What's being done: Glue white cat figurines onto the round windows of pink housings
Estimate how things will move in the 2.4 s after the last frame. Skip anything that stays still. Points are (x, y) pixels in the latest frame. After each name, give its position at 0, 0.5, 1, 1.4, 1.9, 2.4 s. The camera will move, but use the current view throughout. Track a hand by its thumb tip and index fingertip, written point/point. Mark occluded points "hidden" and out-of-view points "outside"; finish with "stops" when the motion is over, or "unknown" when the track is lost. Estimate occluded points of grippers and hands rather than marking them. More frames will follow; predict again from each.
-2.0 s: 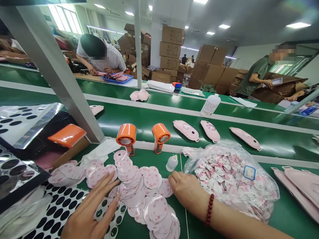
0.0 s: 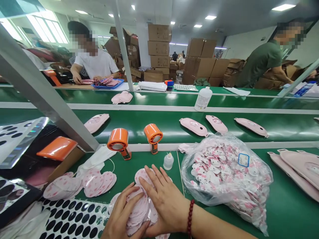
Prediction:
pile of pink patterned oval films: (140, 202) (144, 205) (148, 199) (148, 195) (149, 191) (146, 192)
left hand: (142, 219)/(144, 194) (147, 224)/(148, 200) (143, 213)/(150, 193) (145, 204)/(150, 188) (144, 201)/(149, 187) (144, 190)/(139, 197)
right hand: (146, 237)/(139, 180) outside/(150, 188) outside/(155, 189) outside/(152, 182) (146, 228)/(151, 176) (146, 214)/(151, 177)

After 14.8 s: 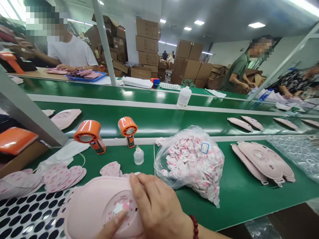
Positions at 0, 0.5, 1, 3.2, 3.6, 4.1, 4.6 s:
pink oval housing: (106, 209) (157, 103) (181, 112) stops
crumpled white tissue: (161, 141) (161, 141) (161, 141) (135, 156) (132, 126) (134, 153) (126, 99)
right hand: (120, 231)/(131, 177) (166, 118)/(171, 113) (159, 133)/(156, 129) (134, 157)/(136, 153) (134, 119)/(137, 119) (136, 154)/(136, 151) (130, 104)/(133, 107)

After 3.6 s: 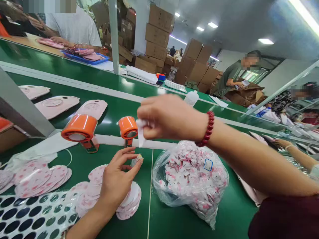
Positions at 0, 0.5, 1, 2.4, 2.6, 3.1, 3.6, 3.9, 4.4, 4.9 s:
crumpled white tissue: (141, 131) (134, 159) (142, 98) (145, 108) (157, 141) (136, 155) (150, 146) (157, 141) (157, 150) (159, 153)
left hand: (142, 158)/(139, 158) (137, 162)/(136, 157) (142, 159)/(139, 158) (142, 157)/(139, 155) (142, 157)/(138, 155) (139, 158)/(136, 156) (141, 157)/(138, 155) (141, 156)/(139, 154) (139, 158)/(136, 152) (115, 162)/(123, 154)
right hand: (145, 124)/(147, 123) (137, 161)/(136, 157) (146, 106)/(147, 109) (155, 111)/(161, 122) (159, 141)/(158, 143) (137, 156)/(139, 154) unknown

